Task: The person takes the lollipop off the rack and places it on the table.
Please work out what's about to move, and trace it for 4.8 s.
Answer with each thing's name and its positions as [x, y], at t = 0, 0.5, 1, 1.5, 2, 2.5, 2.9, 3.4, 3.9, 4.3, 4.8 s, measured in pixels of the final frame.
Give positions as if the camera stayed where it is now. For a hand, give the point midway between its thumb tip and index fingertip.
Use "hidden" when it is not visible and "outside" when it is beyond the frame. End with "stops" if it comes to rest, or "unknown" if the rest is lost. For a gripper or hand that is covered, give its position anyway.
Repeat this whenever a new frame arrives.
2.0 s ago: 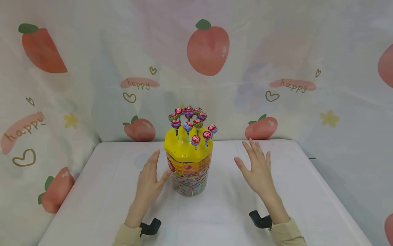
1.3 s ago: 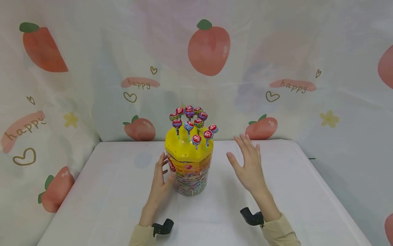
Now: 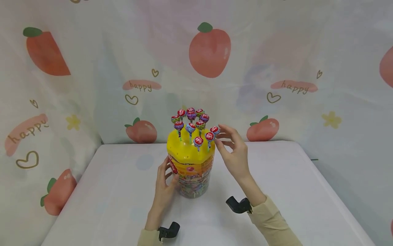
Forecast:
blue lollipop with yellow stick: [215, 131] [215, 130] [217, 129] [227, 128] [234, 138] [234, 145] [230, 150] [222, 158] [221, 163] [221, 165] [219, 166]
right hand: [224, 133] [222, 133] [224, 130] [232, 130] [240, 140] [240, 146] [236, 152] [230, 160] [230, 166] stops

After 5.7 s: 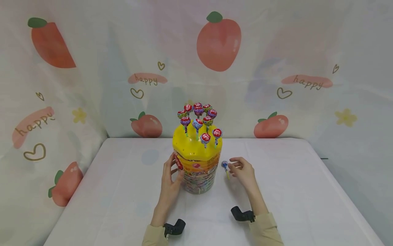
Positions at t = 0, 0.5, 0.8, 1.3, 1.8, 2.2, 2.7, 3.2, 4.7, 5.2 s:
blue lollipop with green stick: [217, 133] [217, 133] [217, 133] [217, 133] [217, 133] [217, 133] [218, 133] [225, 130] [237, 147] [238, 149]
right hand: [236, 161] [236, 156] [236, 151] [233, 142] [226, 137] [225, 136] [225, 135] [232, 132] [243, 150] [245, 152]

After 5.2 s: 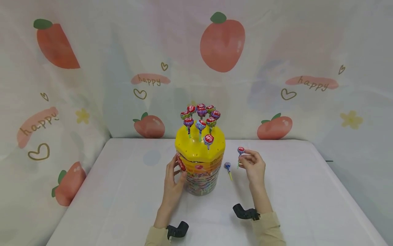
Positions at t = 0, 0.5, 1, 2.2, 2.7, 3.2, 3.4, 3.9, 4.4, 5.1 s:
blue lollipop with green stick: [241, 150] [238, 158] [235, 162] [234, 165] stops
right hand: [248, 154] [246, 160] [244, 165] [246, 162] [244, 156] [237, 152] [234, 150] [225, 144] [218, 142] [218, 140]

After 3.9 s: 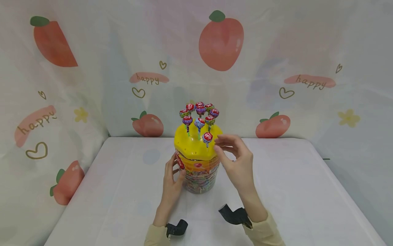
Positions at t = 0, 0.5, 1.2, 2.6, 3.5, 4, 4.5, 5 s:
blue lollipop with yellow stick: [208, 138] [208, 138] [210, 137] [237, 147] [239, 152] [242, 158] [240, 162] [240, 163]
right hand: [224, 142] [216, 140] [217, 138] [243, 147] [246, 154] [249, 160] [249, 163] [250, 164]

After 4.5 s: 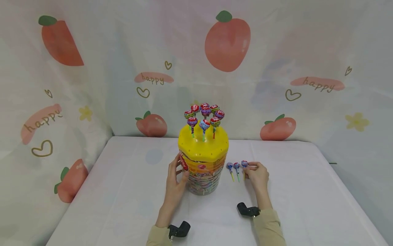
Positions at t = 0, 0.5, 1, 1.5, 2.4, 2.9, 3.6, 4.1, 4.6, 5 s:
green lollipop with red stick: [215, 122] [215, 122] [215, 122] [215, 122] [215, 122] [215, 122] [215, 122] [219, 121] [231, 131] [236, 143]
right hand: [253, 166] [254, 166] [256, 164] [256, 155] [239, 142] [228, 133] [223, 127] [226, 124] [237, 134] [242, 145]

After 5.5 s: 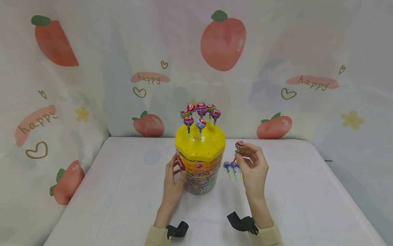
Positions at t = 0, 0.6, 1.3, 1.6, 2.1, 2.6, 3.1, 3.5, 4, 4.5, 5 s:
green lollipop with red stick: [240, 146] [247, 147] [249, 157] [246, 162] [247, 164] [246, 165] [246, 165] hidden hidden hidden hidden
right hand: [246, 149] [253, 151] [257, 160] [255, 166] [256, 167] [257, 168] [256, 158] [249, 152] [243, 147] [233, 137] [218, 130]

